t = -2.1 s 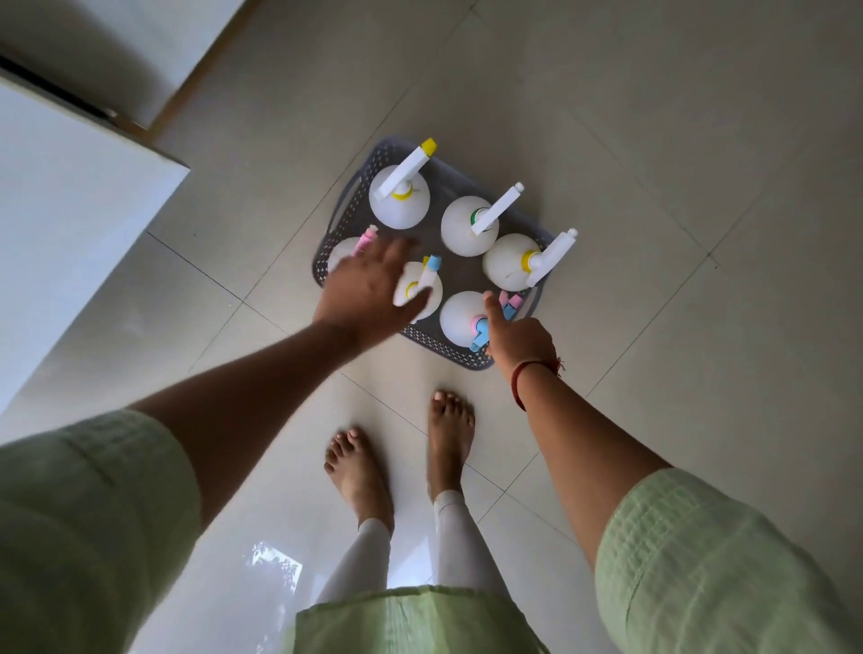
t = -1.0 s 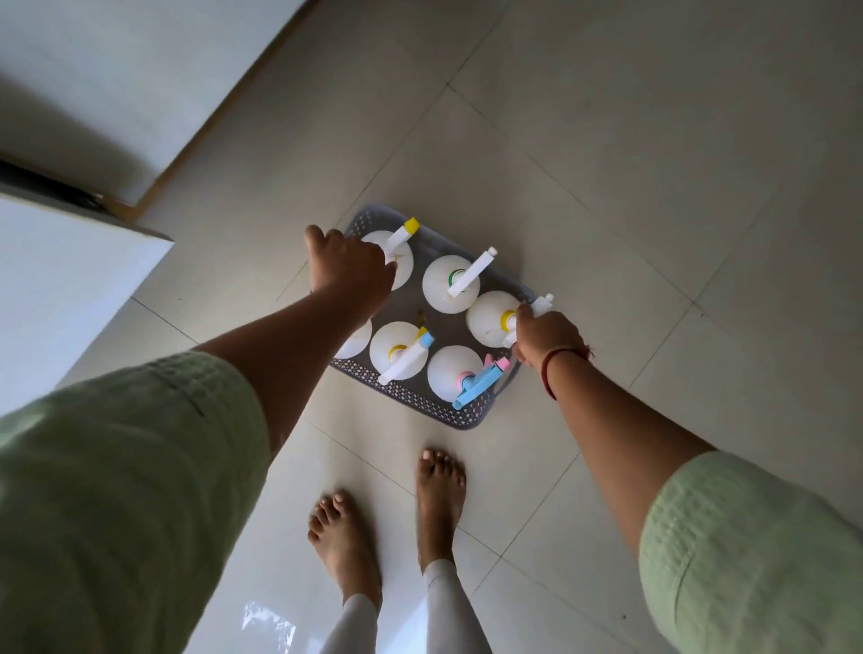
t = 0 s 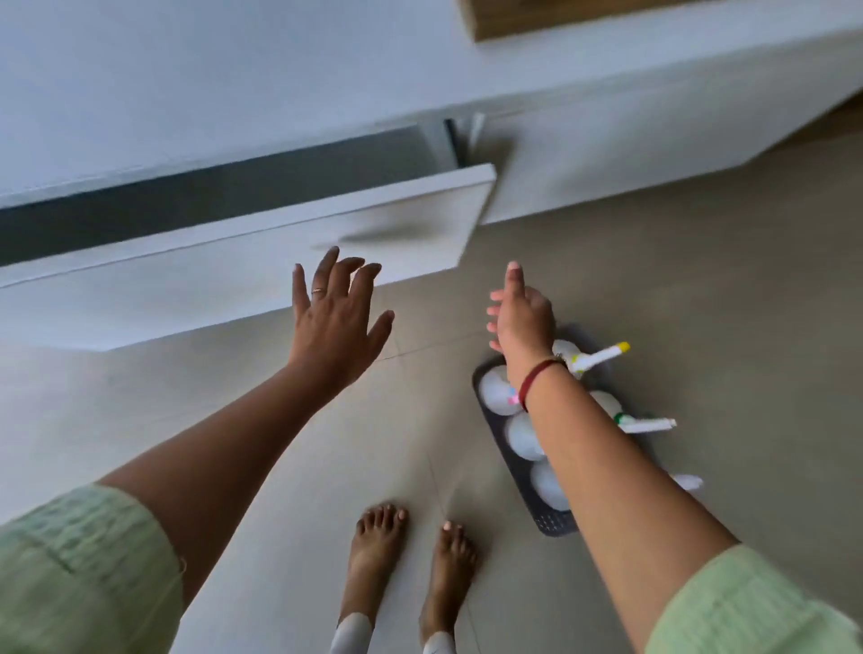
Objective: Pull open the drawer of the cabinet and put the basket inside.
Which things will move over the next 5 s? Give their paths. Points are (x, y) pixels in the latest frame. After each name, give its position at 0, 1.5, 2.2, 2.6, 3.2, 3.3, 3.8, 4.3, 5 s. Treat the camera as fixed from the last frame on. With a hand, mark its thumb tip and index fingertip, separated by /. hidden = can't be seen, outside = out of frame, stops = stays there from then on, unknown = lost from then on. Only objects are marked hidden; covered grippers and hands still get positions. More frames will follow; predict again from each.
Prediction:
gray basket with six spray bottles: (542, 432) (542, 432) (542, 432) (542, 432) (542, 432) (542, 432) (542, 432) (573, 409) (691, 371)
white cabinet drawer: (243, 249) (203, 319) (255, 361) (176, 367) stops
left hand: (388, 311)/(370, 265) (266, 430)/(209, 423) (304, 539)/(263, 509) (481, 387)/(442, 344) (594, 320)/(595, 287) (539, 339)/(540, 309) (461, 457)/(449, 444) (456, 460)/(446, 451) (526, 302)/(511, 306)
right hand: (514, 254)/(491, 299) (417, 391)/(450, 368) (437, 505)/(464, 459) (525, 444)/(560, 384) (759, 553)/(796, 571) (698, 546)/(724, 561) (596, 498)/(590, 497) (611, 492)/(607, 496) (823, 470)/(824, 485)

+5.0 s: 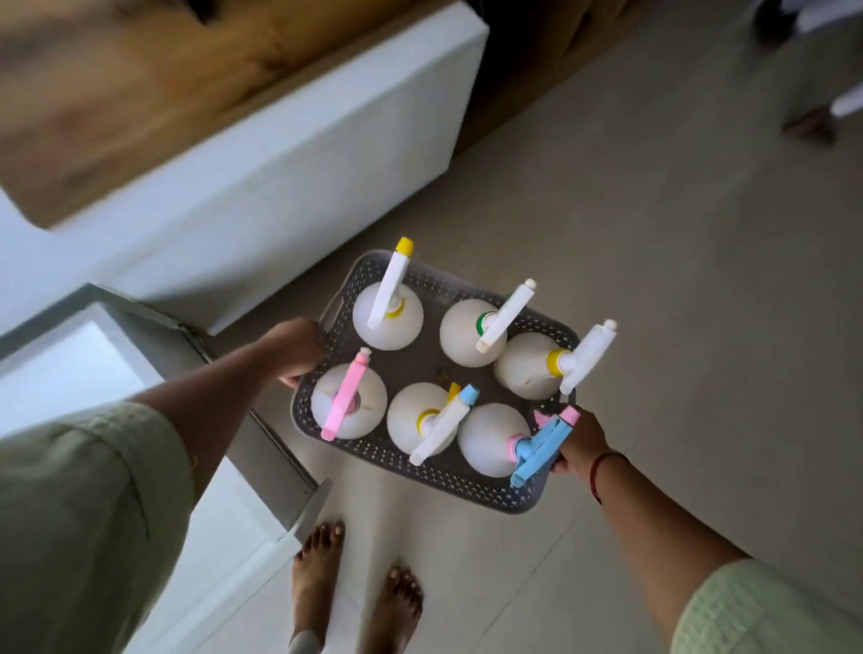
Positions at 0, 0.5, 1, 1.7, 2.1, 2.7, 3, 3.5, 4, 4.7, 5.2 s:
gray basket with six spray bottles: (434, 375) (266, 381) outside outside outside outside (13, 562) (23, 551) outside stops
white cabinet drawer: (148, 438) (148, 438) (148, 438) (148, 438) (148, 438) (148, 438) (148, 438) (148, 438) (148, 438) (199, 478) (174, 452)
left hand: (321, 358)/(317, 364) (109, 402)/(114, 425) outside outside outside outside outside outside outside outside outside
right hand: (530, 417)/(535, 429) (459, 353)/(474, 373) (193, 372)/(235, 383) (20, 541)/(15, 542) (48, 530)/(63, 528) (139, 474)/(166, 470) (175, 454)/(195, 450) (157, 465)/(181, 452) (77, 539)/(127, 484) outside/(140, 621) (82, 569)/(73, 525)

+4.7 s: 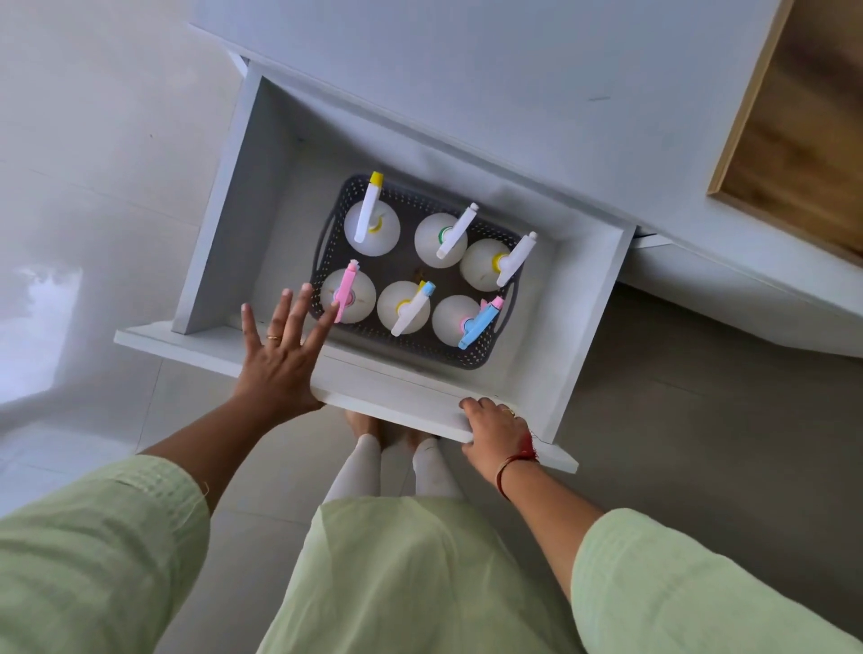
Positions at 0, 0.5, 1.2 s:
white cabinet drawer: (398, 276) (413, 226) (442, 172)
left hand: (325, 416)/(329, 299) (350, 324)/(340, 207) (368, 182)/(412, 84)
right hand: (469, 437)/(464, 402) (493, 360)/(502, 328) (553, 261)/(571, 155)

